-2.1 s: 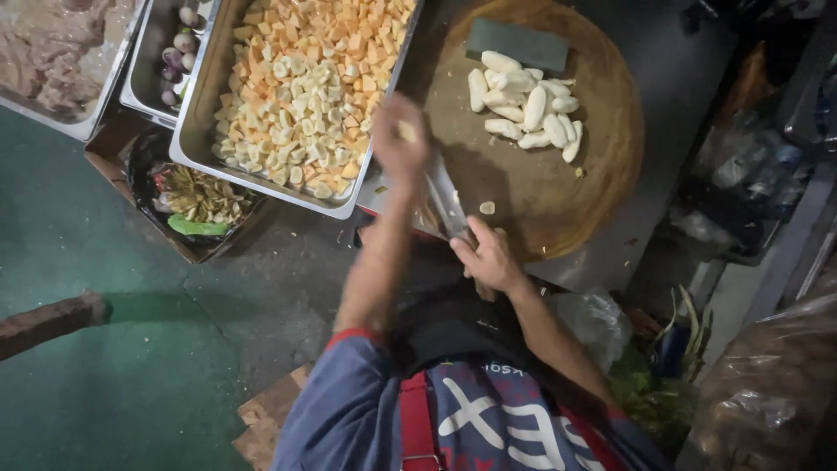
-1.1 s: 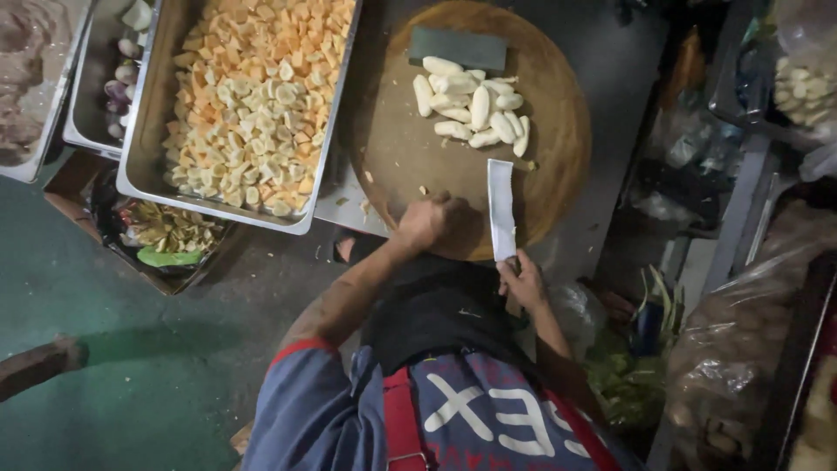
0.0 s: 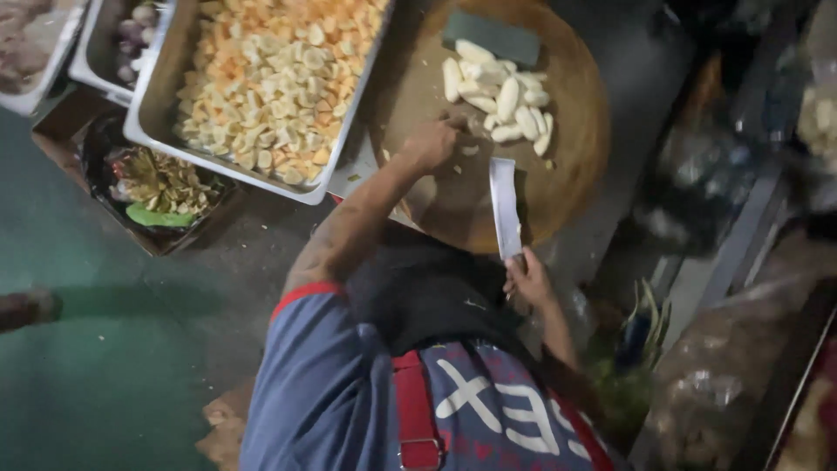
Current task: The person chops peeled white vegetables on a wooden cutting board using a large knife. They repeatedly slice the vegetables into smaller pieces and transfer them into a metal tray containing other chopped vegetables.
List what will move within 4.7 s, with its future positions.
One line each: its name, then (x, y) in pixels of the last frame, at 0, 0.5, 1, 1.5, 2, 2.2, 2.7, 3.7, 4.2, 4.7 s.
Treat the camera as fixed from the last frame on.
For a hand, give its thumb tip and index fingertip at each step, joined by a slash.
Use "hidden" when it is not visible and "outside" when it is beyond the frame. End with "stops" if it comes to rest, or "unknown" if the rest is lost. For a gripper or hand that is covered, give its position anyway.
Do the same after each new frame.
large steel cleaver: (506, 216) (506, 209) (484, 201) (464, 183) (499, 165) (507, 163) (523, 191) (487, 170) (470, 164) (463, 159)
peeled white vegetable: (471, 126) (466, 163) (460, 189) (462, 193) (469, 192) (470, 189) (479, 186) (472, 185) stops
left hand: (455, 140)/(450, 146) (463, 163)/(460, 161) (453, 191)/(465, 181) (455, 188)/(459, 187) (470, 196)/(470, 185) (474, 193)/(476, 178) (491, 188)/(493, 183) (468, 197)/(468, 185) (458, 199)/(462, 187) (457, 196)/(456, 190)
right hand: (508, 258)/(517, 246) (508, 255)/(519, 246) (494, 253)/(502, 244) (476, 235)/(485, 224) (506, 229)/(517, 212) (511, 227)/(522, 211) (514, 246)/(522, 239) (499, 222)/(509, 215) (476, 219)/(490, 210) (471, 216)/(483, 204)

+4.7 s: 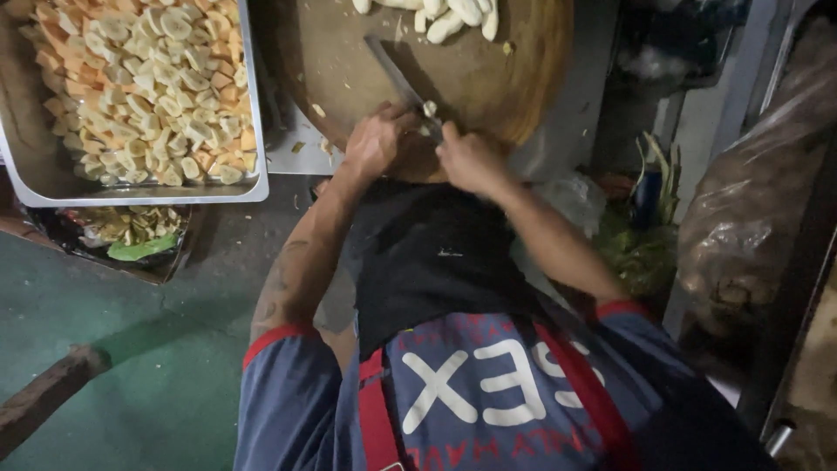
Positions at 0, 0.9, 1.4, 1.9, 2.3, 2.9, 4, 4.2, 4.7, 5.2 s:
large steel cleaver: (408, 92) (406, 95) (481, 134) (481, 143) (434, 163) (375, 153) (459, 138) (452, 128) (430, 132) (438, 102)
peeled white vegetable: (425, 123) (431, 114) (445, 100) (448, 105) hidden hidden hidden hidden hidden hidden
peeled white vegetable: (362, 5) (362, 5) (362, 5) (362, 5) (362, 5) (362, 5) (405, 107) (417, 134) stops
left hand: (417, 137)/(413, 130) (401, 143)/(413, 128) (483, 172)/(471, 110) (463, 126)/(437, 78) (428, 114)/(424, 80) (62, 44)/outside (407, 120)/(396, 82) (440, 157)/(408, 110) (424, 137)/(416, 134) (422, 145)/(415, 135)
right hand: (439, 154)/(448, 135) (462, 162)/(451, 130) (533, 181)/(520, 150) (500, 193)/(506, 179) (445, 195)/(451, 175) (428, 202)/(429, 187) (487, 189)/(494, 173) (484, 186)/(490, 166) (465, 187)/(468, 167) (471, 163)/(480, 148)

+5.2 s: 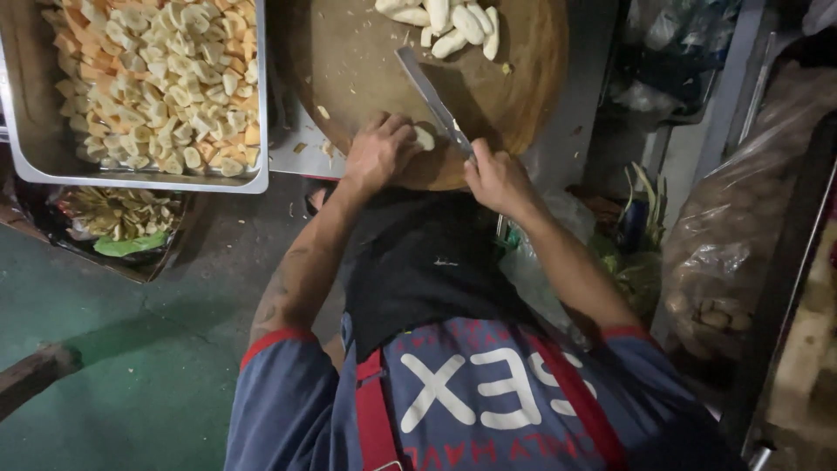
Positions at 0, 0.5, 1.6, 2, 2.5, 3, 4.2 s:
large steel cleaver: (437, 107) (421, 110) (411, 102) (411, 113) (410, 109) (447, 144) (492, 138)
peeled white vegetable: (421, 136) (417, 145) (427, 128) (435, 134) (438, 132) hidden hidden
left hand: (419, 148)/(413, 137) (414, 156)/(415, 143) (416, 139)/(410, 150) (411, 136)/(405, 149) (413, 146)/(410, 136) (477, 198)/(472, 130) (460, 134)/(460, 87)
right hand: (465, 167)/(475, 154) (446, 168)/(456, 156) (438, 168)/(448, 154) (435, 173)/(444, 156) (462, 172)/(451, 145) (497, 186)/(483, 168) (488, 193)/(498, 181)

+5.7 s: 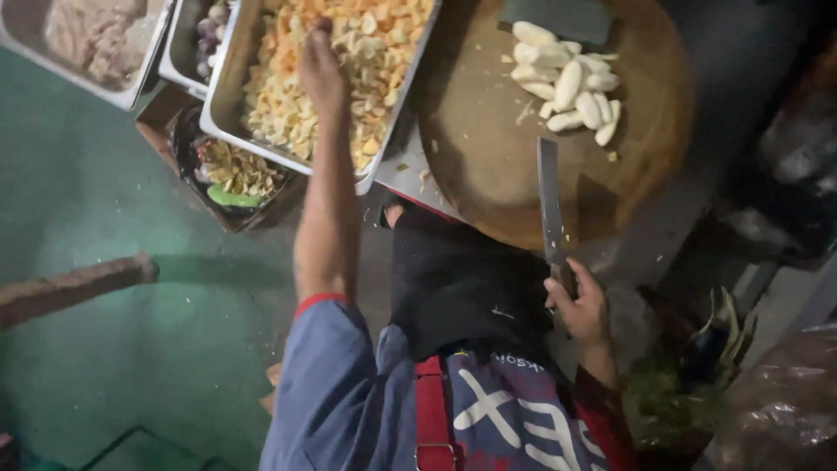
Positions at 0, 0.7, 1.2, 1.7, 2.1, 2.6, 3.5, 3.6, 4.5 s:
large steel cleaver: (551, 207) (563, 223) (556, 234) (551, 215) (547, 210) (543, 205) (547, 175) (544, 175) (529, 169)
peeled white vegetable: (538, 89) (537, 74) (525, 129) (521, 188) (523, 190) (527, 196) (522, 196) (519, 198) (526, 199)
left hand: (317, 40)/(329, 24) (541, 76)/(551, 33) (519, 129)/(537, 116) (514, 207)/(522, 187) (516, 207)/(526, 194) (529, 199)/(527, 193) (521, 213)/(522, 186) (520, 216)/(519, 187) (519, 207)/(522, 200)
right hand: (549, 285)/(560, 265) (558, 281)/(566, 266) (550, 282)/(570, 272) (556, 272)/(568, 259) (550, 271)/(563, 260) (551, 266)/(562, 254) (555, 238)/(566, 221) (554, 235)/(566, 216) (539, 231)/(554, 221)

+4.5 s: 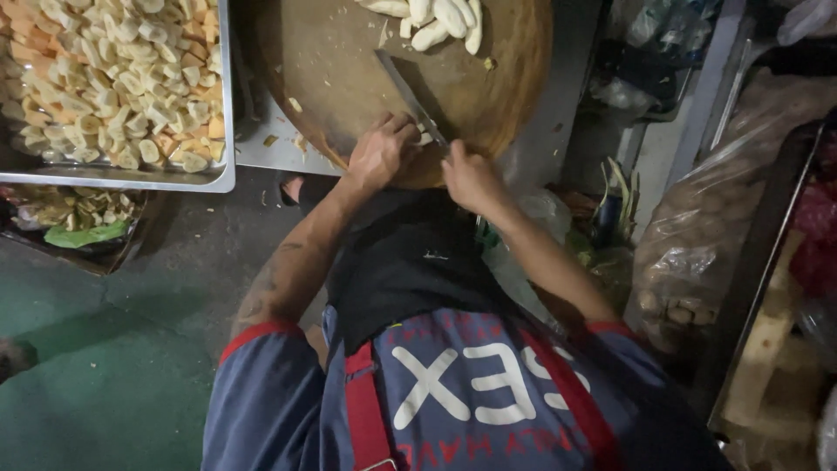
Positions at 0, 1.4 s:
right hand: (445, 166)/(456, 151) (428, 158)/(440, 155)

